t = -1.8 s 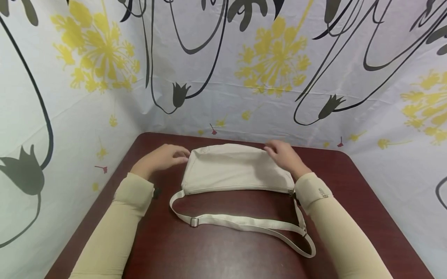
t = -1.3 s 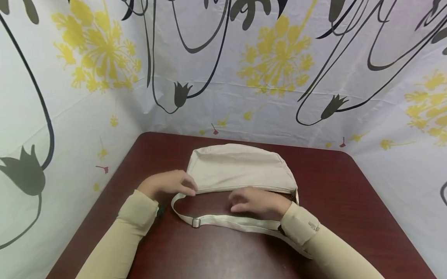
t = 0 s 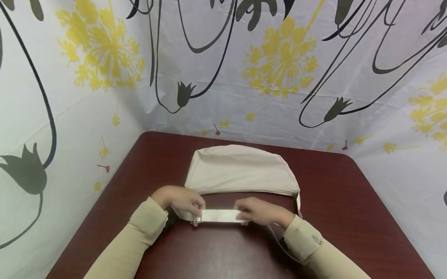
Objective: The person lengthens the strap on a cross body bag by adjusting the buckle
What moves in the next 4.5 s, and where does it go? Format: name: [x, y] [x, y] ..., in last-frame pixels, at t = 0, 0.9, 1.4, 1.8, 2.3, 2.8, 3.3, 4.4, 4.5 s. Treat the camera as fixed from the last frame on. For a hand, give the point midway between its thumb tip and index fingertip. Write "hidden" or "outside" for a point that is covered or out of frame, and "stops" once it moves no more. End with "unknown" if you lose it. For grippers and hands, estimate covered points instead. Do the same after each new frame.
left hand: [203, 217] [198, 210] [199, 212] [200, 214] [199, 213] [193, 208] [188, 204] stops
right hand: [240, 218] [277, 227] [268, 214] [280, 180] [266, 232] [284, 226] [303, 224] [311, 215] [312, 214]

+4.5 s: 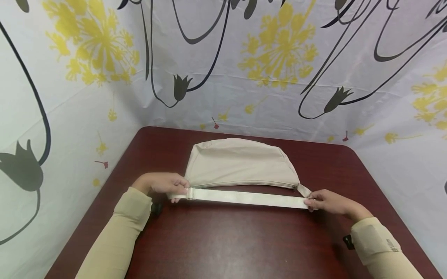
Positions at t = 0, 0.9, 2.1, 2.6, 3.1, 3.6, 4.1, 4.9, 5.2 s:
left hand: [188, 196] [191, 194] [193, 195] [194, 194] [195, 194] [196, 193] [202, 190] [206, 185] [205, 184]
right hand: [311, 205] [311, 200] [290, 185] [229, 189] [208, 197] [210, 197] [211, 195] [213, 187] [216, 187]

